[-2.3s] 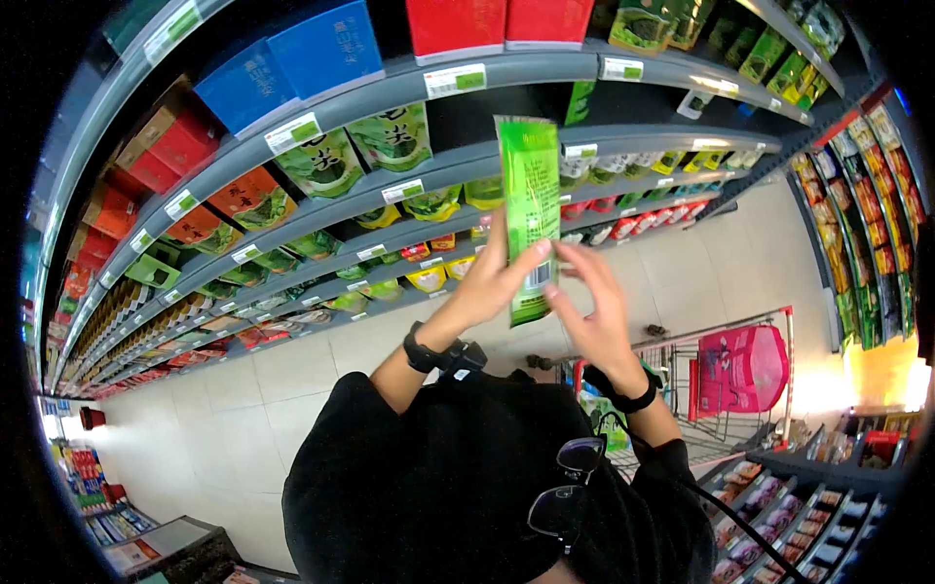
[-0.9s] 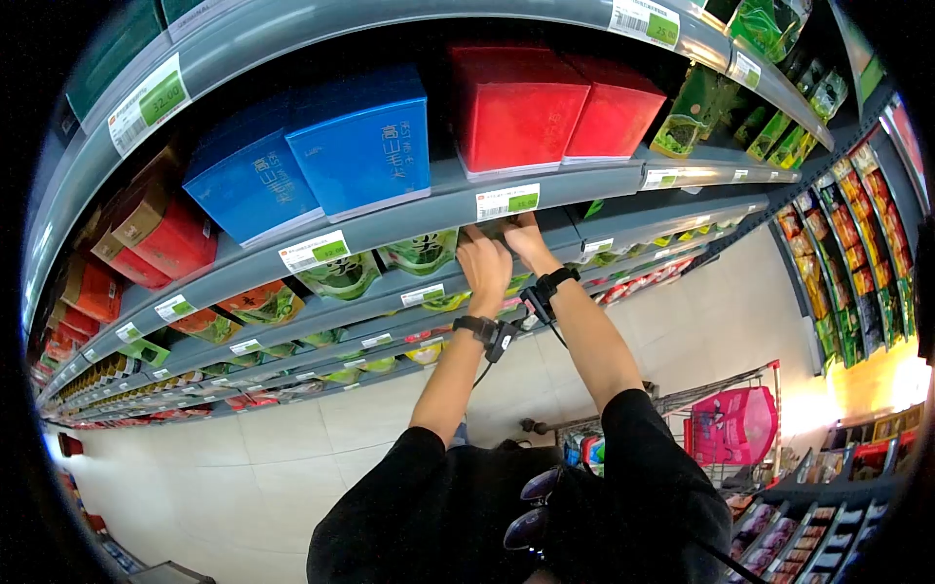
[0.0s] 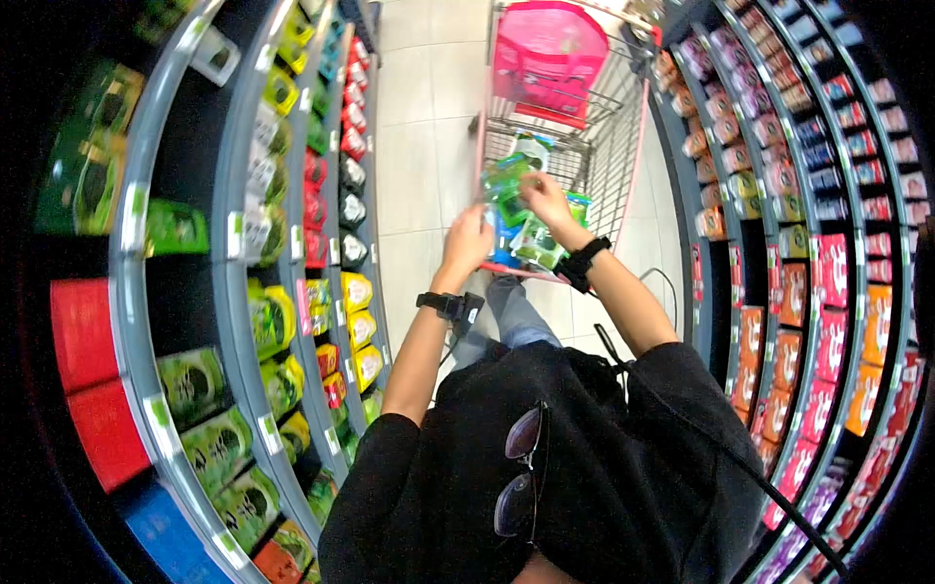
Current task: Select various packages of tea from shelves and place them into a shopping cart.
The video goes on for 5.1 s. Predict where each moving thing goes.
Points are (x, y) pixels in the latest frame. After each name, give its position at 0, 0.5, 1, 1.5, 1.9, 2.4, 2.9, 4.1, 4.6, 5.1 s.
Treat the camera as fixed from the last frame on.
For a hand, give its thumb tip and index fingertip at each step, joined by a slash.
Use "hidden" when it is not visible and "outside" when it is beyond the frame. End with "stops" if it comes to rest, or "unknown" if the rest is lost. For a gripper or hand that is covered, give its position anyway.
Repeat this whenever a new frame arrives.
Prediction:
light green Maojian tea pouch: (538, 244) (553, 220) (556, 192) (435, 138) (311, 345) (250, 381) (212, 375) (189, 363) (195, 381) (198, 382)
pink-trimmed wire shopping cart: (558, 161) (545, 136) stops
left hand: (484, 223)/(483, 208) (535, 233)/(525, 226) (561, 209)/(542, 201) (447, 163)/(432, 149) (329, 338)/(299, 298) (292, 406)/(249, 398) (234, 395)/(227, 391) (196, 391)/(191, 394) (212, 399)/(194, 424) (222, 399)/(204, 426)
right hand: (524, 190)/(521, 178) (559, 239)/(565, 241) (568, 198)/(570, 194) (514, 145)/(504, 101) (392, 340)/(332, 270) (306, 385)/(273, 350) (254, 363)/(218, 322) (196, 348)/(170, 326) (196, 360)/(171, 339) (203, 360)/(176, 341)

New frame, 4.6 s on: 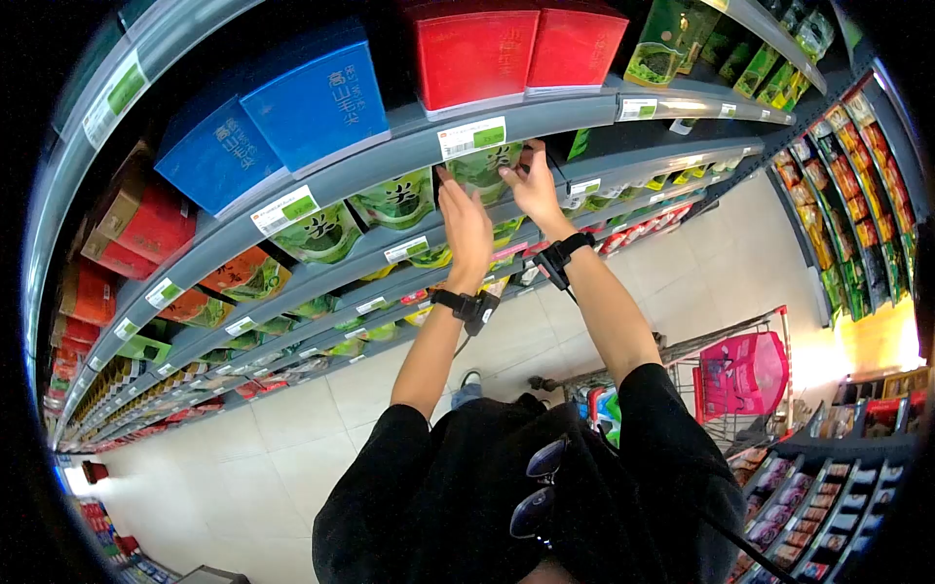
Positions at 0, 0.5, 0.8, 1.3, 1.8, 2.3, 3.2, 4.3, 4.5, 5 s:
bright green tea pouch with landscape print: (635, 396) (635, 396) (635, 396) (635, 396) (636, 396) (669, 388) (756, 318) (690, 233) (680, 230) (668, 194)
pink-trimmed wire shopping cart: (690, 391) (690, 391) (690, 391) (690, 391) (689, 414) (706, 404) (751, 367) stops
left hand: (477, 195)/(444, 169) (478, 206)/(444, 182) (502, 231)/(474, 199) (649, 376)/(664, 369) (628, 384)/(638, 380) (644, 375)/(654, 370) (768, 331)/(766, 313) (684, 208)/(684, 211) (670, 207)/(657, 195) (682, 204)/(674, 198)
right hand: (503, 170)/(522, 141) (500, 178)/(517, 146) (529, 195)/(550, 159) (699, 410)/(705, 404) (635, 418)/(642, 419) (672, 401)/(674, 403) (771, 362)/(786, 343) (723, 265)/(729, 224) (699, 258)/(692, 238) (686, 221)/(693, 191)

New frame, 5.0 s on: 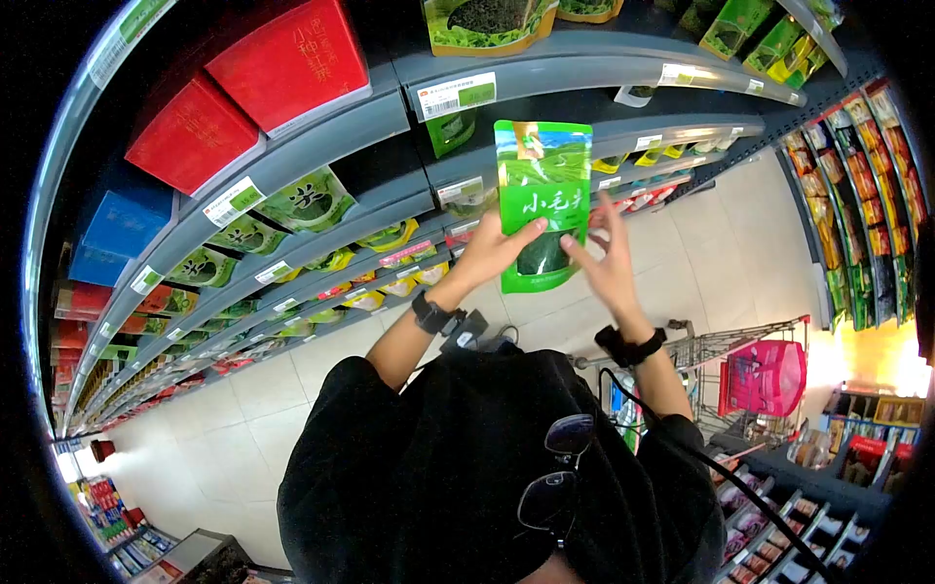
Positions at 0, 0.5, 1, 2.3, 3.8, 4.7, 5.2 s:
bright green tea pouch with landscape print: (542, 204) (556, 118) (520, 126) (476, 125) stops
bright green tea pouch with landscape print: (537, 444) (537, 444) (537, 444) (537, 444) (625, 422) (728, 335) (708, 260)
left hand: (546, 224)/(545, 212) (456, 126)/(431, 111) (415, 125)/(401, 110) (583, 316)/(589, 315) (672, 441)/(669, 444) (764, 365)/(777, 326) (698, 266)/(696, 210)
right hand: (564, 245)/(587, 198) (553, 149)/(557, 124) (538, 130)/(541, 103) (634, 375)/(639, 362) (668, 435)/(666, 436) (784, 381)/(777, 349) (742, 279)/(734, 258)

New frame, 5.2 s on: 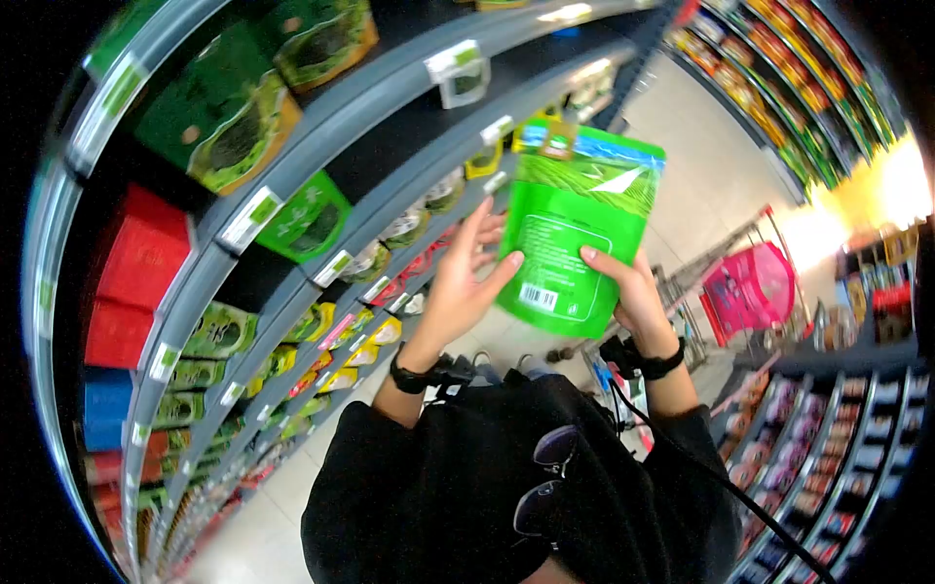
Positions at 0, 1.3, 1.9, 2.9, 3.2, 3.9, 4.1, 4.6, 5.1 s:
bright green tea pouch with landscape print: (576, 229) (365, 160) (368, 146) stops
white tea pouch with landscape print: hidden hidden hidden (654, 381) (656, 382) (695, 362) (729, 350) (784, 289) (735, 226)
pink-trimmed wire shopping cart: (704, 318) (704, 318) (704, 318) (724, 345) (726, 338) (761, 319) stops
left hand: (519, 261)/(496, 202) (390, 273)/(388, 260) (448, 253)/(453, 243) (649, 381)/(648, 374) (640, 375)/(639, 365) (633, 362)/(631, 355) (656, 363)/(650, 359) (782, 296)/(776, 268) (717, 260)/(705, 214)
right hand: (586, 248)/(579, 224) (360, 151)/(352, 129) (448, 164)/(440, 135) (651, 394)/(656, 403) (643, 364)/(658, 389) (700, 366)/(691, 362) (736, 366)/(722, 356) (787, 317)/(762, 295) (752, 265)/(710, 238)

